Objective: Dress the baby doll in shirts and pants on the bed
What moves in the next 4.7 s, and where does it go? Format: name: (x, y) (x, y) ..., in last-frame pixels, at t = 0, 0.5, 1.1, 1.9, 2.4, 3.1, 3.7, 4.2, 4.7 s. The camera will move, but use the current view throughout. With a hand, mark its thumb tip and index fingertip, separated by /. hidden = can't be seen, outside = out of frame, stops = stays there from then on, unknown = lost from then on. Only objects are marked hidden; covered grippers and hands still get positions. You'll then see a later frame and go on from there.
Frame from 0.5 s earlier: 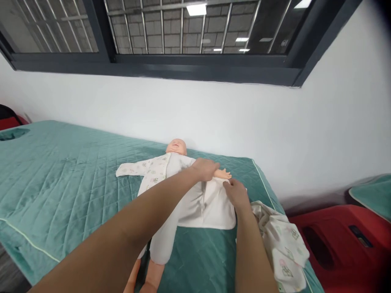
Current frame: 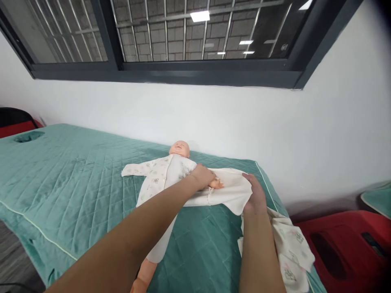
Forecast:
baby doll: (171, 179) (173, 174) (170, 197) (170, 197) (170, 197) (170, 197) (170, 197) (170, 197) (177, 187)
white printed baby shirt: (160, 175) (162, 170) (175, 177) (171, 180) (168, 181) (168, 182) (166, 183) (168, 180) (178, 173)
left hand: (208, 185)/(212, 181) (200, 177)/(202, 174) (186, 169)/(189, 158) (162, 158)/(167, 153) (137, 210)/(142, 197) (138, 204)/(143, 196) (133, 208)/(136, 209) (146, 171)/(155, 171) (160, 159)/(167, 158)
right hand: (241, 172)/(246, 179) (207, 174)/(206, 169) (174, 192)/(168, 178) (197, 176)/(196, 169) (190, 203)/(188, 196) (190, 215)/(192, 213) (186, 224)/(189, 206) (192, 180)/(189, 180) (205, 167)/(199, 165)

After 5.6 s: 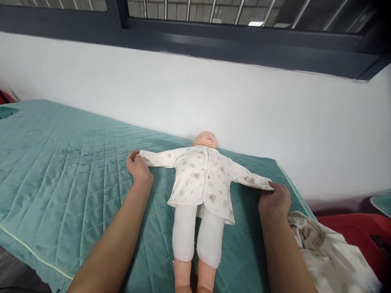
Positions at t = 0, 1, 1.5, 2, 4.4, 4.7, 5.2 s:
white printed baby shirt: (203, 177) (203, 186) (206, 190) (208, 189) hidden hidden hidden
white printed baby pants: (324, 254) (324, 254) (324, 254) (324, 254) (191, 212) (171, 199) (171, 207)
left hand: (140, 155)/(137, 151) (180, 203)/(185, 198) (178, 211)/(181, 207) (186, 210)/(187, 199) outside/(184, 230) unknown
right hand: (268, 181)/(277, 175) (224, 222)/(220, 210) (231, 223)/(225, 216) (224, 218)/(219, 210) outside outside unknown

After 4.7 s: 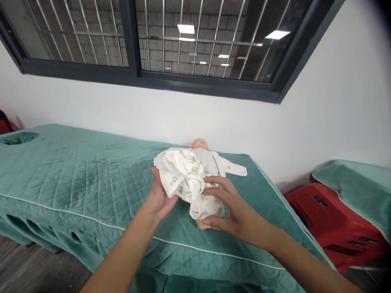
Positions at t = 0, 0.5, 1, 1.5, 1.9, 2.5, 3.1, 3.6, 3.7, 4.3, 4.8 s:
baby doll: (205, 159) (205, 159) (205, 159) (205, 159) (205, 159) (205, 159) (205, 159) (205, 159) (205, 159) (213, 171) (207, 166)
white printed baby pants: (185, 179) (188, 186) (205, 212) (194, 221) (198, 205) (203, 214) (210, 223) (213, 239) (213, 238) (211, 226) (207, 209)
left hand: (158, 162)/(183, 155) (180, 151)/(187, 145) (198, 159)/(199, 149) (214, 171)/(214, 165) (206, 173)/(205, 165) (213, 192)/(213, 181) (221, 205)/(219, 197) (215, 212)/(212, 207) (216, 213)/(213, 208) (225, 207)/(228, 201) (220, 180)/(220, 177)
right hand: (208, 216)/(202, 195) (207, 164)/(207, 165) (220, 121)/(223, 122) (213, 166)/(206, 173) (206, 195)/(203, 187) (217, 185)/(207, 188) (222, 187)/(211, 187) (219, 219)/(214, 222) (219, 218)/(214, 219) (230, 208)/(226, 203) (227, 187)/(222, 184)

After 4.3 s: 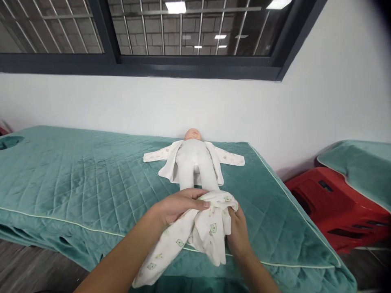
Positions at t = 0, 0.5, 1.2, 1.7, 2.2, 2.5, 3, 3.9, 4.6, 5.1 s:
baby doll: (195, 165) (195, 158) (191, 153) (193, 154) (193, 154) (193, 154) (193, 154) (193, 154) (197, 165) (197, 163)
white printed baby pants: (200, 225) (198, 205) (200, 187) (192, 186) (191, 187) (192, 188) (194, 187) (197, 208) (197, 214) (198, 213)
left hand: (212, 205)/(218, 197) (210, 173)/(211, 169) (209, 158)/(212, 158) (195, 162)/(196, 158) (196, 171)/(198, 163) (192, 166)/(194, 164) (192, 168)/(195, 163) (186, 198)/(187, 191) (179, 221)/(176, 227) (182, 214)/(180, 223)
right hand: (223, 203)/(220, 197) (220, 180)/(216, 177) (217, 163)/(214, 163) (198, 169)/(197, 161) (200, 158)/(207, 162) (194, 161)/(197, 163) (195, 162)/(191, 161) (196, 185)/(192, 183) (194, 194)/(192, 192) (194, 192)/(193, 191)

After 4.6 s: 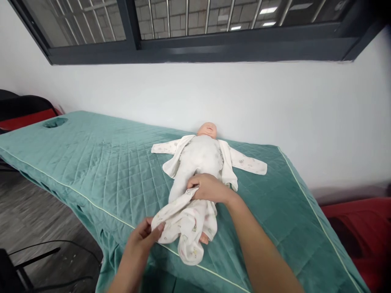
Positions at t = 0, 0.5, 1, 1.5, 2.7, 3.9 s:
white printed baby pants: (189, 220) (189, 219) (189, 215) (188, 215) (187, 205) (190, 207)
left hand: (166, 223)/(165, 227) (169, 216)/(168, 224) (168, 201)/(170, 207) (170, 191)/(171, 196) (175, 168)/(178, 167) (174, 191)/(175, 196)
right hand: (191, 196)/(189, 195) (191, 195)/(190, 193) (190, 193)/(190, 192) (188, 193)/(192, 193) (191, 180)/(191, 182) (193, 179)/(189, 178)

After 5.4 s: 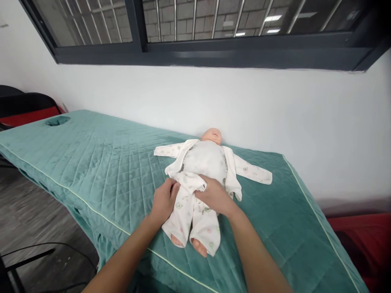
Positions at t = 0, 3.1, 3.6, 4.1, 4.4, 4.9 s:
white printed baby pants: (193, 210) (193, 209) (192, 209) (190, 201) (194, 208) (194, 208)
right hand: (196, 190)/(189, 181) (195, 186)/(196, 183) (195, 187)/(196, 184) (198, 187)/(197, 181) (229, 166)/(229, 167) (229, 175)/(232, 173)

